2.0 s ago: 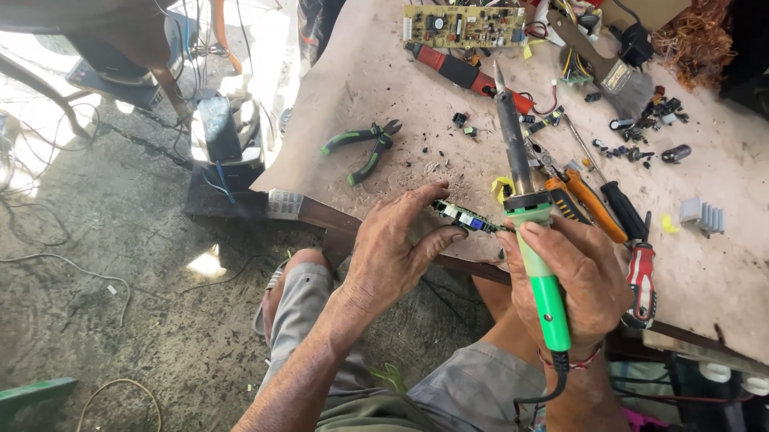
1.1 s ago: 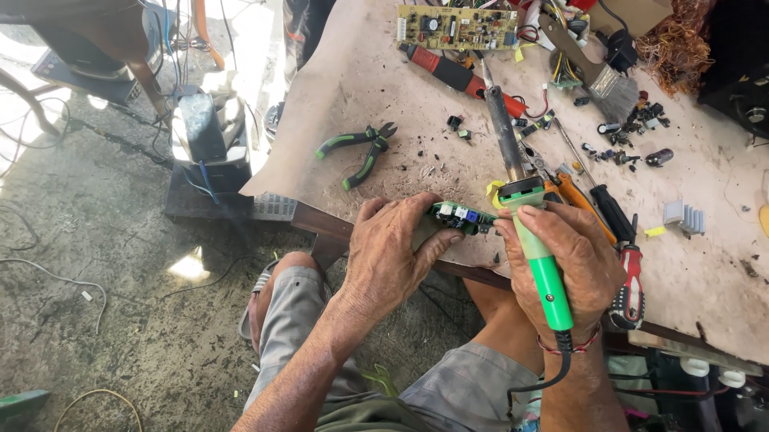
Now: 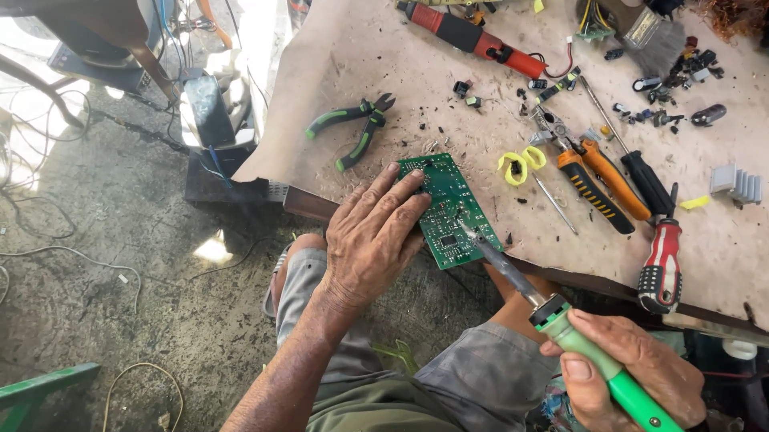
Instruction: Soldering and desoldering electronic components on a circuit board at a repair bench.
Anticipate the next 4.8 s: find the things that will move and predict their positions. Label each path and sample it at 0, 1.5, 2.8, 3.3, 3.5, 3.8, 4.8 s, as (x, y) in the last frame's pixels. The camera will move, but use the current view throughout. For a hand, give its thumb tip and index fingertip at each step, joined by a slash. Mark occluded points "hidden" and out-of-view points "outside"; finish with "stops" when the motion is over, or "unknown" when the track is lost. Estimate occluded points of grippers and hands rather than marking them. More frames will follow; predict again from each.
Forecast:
green circuit board: (449, 210) (300, 208) (331, 246) (370, 257) (383, 278) (424, 314) (480, 334)
green-handled soldering iron: (560, 326) hidden hidden hidden hidden (768, 258) (768, 258)
green and black cutting pliers: (356, 126) (356, 126) (536, 335) (451, 426) (483, 390) (508, 311) (526, 309)
left hand: (428, 225)/(426, 197) (251, 218)/(298, 173) (343, 283)/(352, 266) (389, 297)/(368, 225) (404, 334)/(390, 243) (450, 366)/(444, 306) (494, 371)/(501, 360)
right hand: (566, 348)/(574, 311) (630, 256)/(620, 241) (530, 324)/(522, 304) (465, 428)/(447, 413) (471, 385)/(454, 342) (537, 307)/(513, 267) (540, 285)/(530, 257)

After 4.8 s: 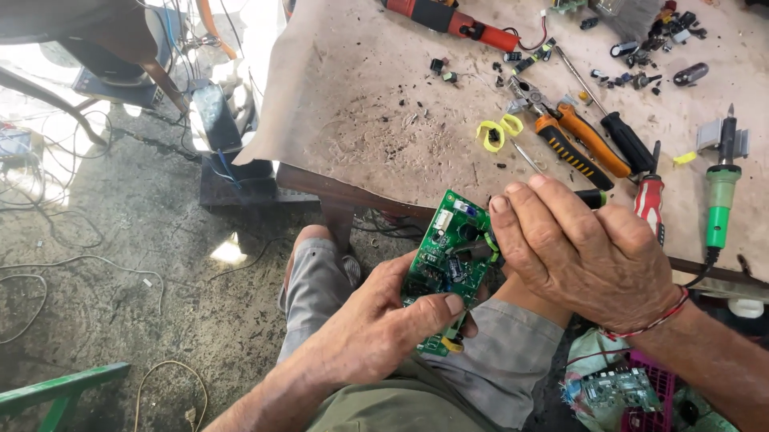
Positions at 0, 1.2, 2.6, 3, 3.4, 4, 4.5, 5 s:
green circuit board: (449, 269) (417, 175) (413, 180) (425, 189) (415, 195) (440, 163) (450, 128) (404, 78)
green and black cutting pliers: (495, 248) (513, 211) (485, 207) (467, 204) (455, 206) (473, 181) (494, 140) (482, 181)
small black capacitor: hidden hidden hidden hidden hidden hidden (469, 103) (470, 121)
left hand: (460, 297)/(472, 294) (424, 215)/(438, 182) (434, 228)/(441, 206) (451, 243)/(450, 209) (454, 254)/(429, 179) (469, 225)/(448, 150) (454, 187)/(456, 127) (388, 127)/(403, 82)
right hand: (507, 226)/(495, 198) (499, 227)/(496, 208) (489, 229)/(484, 182) (485, 213)/(480, 187) (483, 233)/(459, 172) (490, 201)/(487, 184) (512, 152)/(514, 153) (467, 193)/(500, 158)

